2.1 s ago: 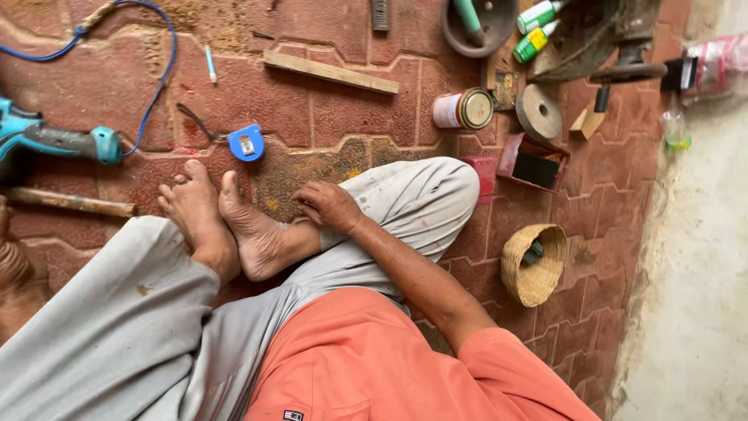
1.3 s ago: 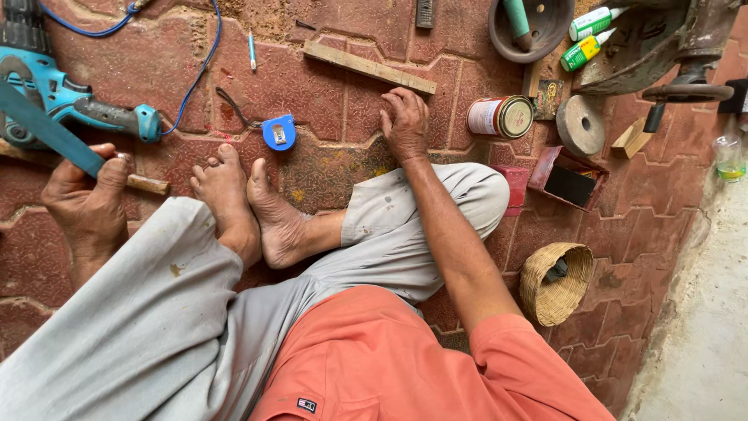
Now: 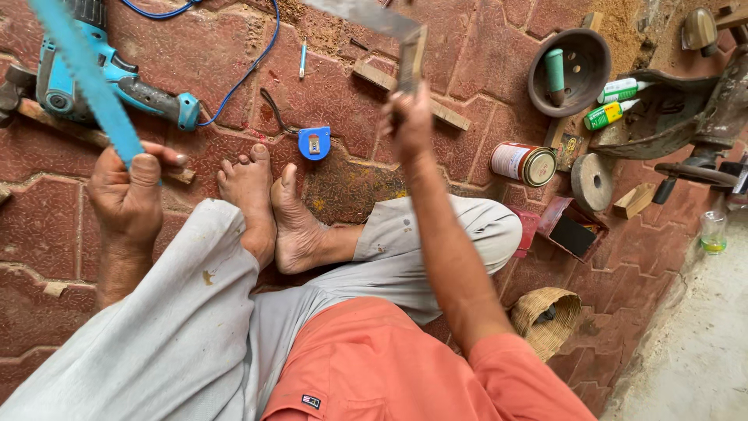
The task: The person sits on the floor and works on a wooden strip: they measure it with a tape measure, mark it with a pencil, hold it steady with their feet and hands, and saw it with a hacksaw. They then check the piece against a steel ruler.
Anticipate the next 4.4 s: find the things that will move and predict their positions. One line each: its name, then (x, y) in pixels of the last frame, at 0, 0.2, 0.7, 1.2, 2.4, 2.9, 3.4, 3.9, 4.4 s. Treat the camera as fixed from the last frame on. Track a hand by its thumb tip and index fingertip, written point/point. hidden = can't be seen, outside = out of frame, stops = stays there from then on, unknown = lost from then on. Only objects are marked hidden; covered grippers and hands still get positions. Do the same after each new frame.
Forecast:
blue hacksaw blade: (84, 64) (131, 66) (177, 71) (83, 95) (352, 9) (375, 63) (365, 61) (367, 58) (394, 70)
metal try square: (403, 37) (276, 102) (111, 226) (103, 219) stops
left hand: (147, 153)/(159, 154) (177, 167)/(191, 169) (201, 174)/(211, 171) (173, 169)/(173, 159) (356, 59)/(352, 10) (372, 108)/(373, 99) (374, 100)/(374, 96) (376, 98)/(374, 92) (386, 106)/(385, 101)
right hand: (396, 93)/(401, 81) (287, 166)/(290, 143) (204, 220)/(194, 198) (410, 140)/(414, 125) (410, 115)/(418, 99) (407, 103)/(420, 87) stops

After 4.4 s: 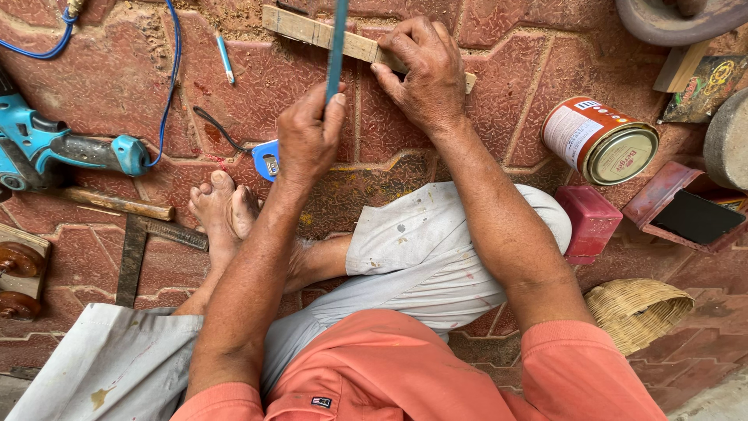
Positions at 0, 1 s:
blue hacksaw blade: (338, 33) (373, 37)
left hand: (337, 97)/(338, 84) (360, 96)/(353, 81)

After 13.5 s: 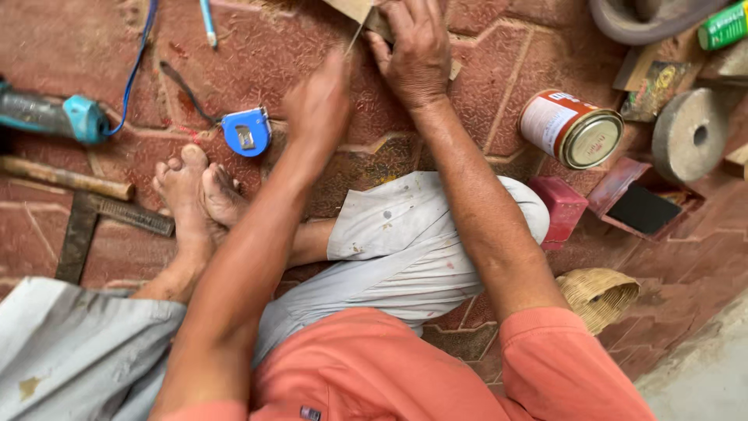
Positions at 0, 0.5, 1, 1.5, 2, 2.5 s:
blue hacksaw blade: (365, 18) (369, 14) (359, 40) (352, 54) (351, 49) (345, 25)
wooden strip: (367, 16) (373, 18) (376, 30) (373, 25) (370, 20) (364, 14)
left hand: (333, 75)/(337, 65) (337, 76)/(337, 72) (331, 89)/(330, 90) (328, 107)/(326, 103) (313, 136)/(310, 129) (323, 110)/(315, 107)

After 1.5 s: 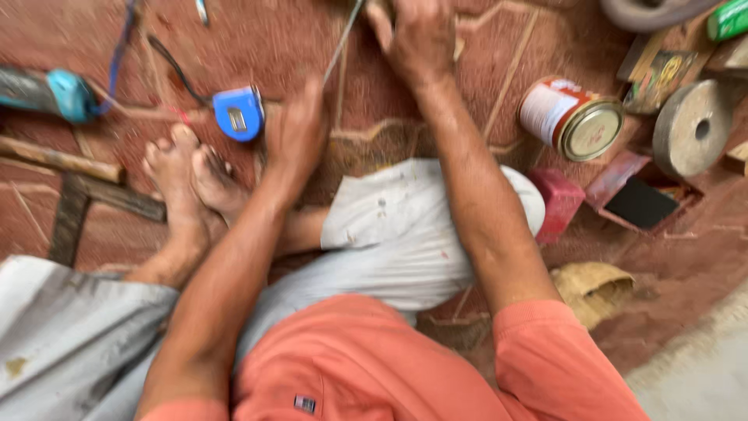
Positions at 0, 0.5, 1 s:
blue hacksaw blade: (348, 28) (348, 23) outside
left hand: (323, 85)/(321, 80) (307, 114)/(305, 108) (317, 86)/(309, 83)

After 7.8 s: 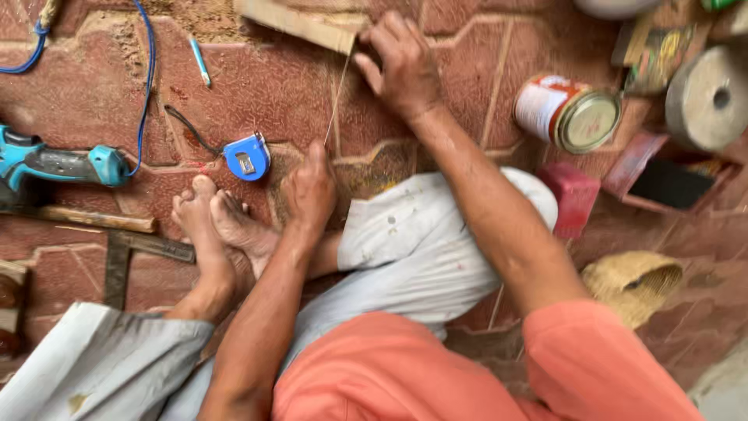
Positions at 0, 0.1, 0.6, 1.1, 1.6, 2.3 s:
blue hacksaw blade: (344, 76) (341, 68) (355, 32) (351, 33) (342, 57) (351, 25)
wooden strip: (339, 40) (340, 27) (349, 29) (358, 30) (356, 23) (339, 33)
left hand: (320, 157)/(318, 146) (315, 158)/(316, 147) (331, 104)/(325, 103) (327, 100)/(329, 89) (299, 146)/(299, 151) (322, 98)/(315, 103)
right hand: (357, 56)/(369, 36) (359, 57)/(368, 28) (365, 60)/(386, 37) (361, 48)/(382, 20) (364, 48)/(389, 29) (355, 60)/(370, 28)

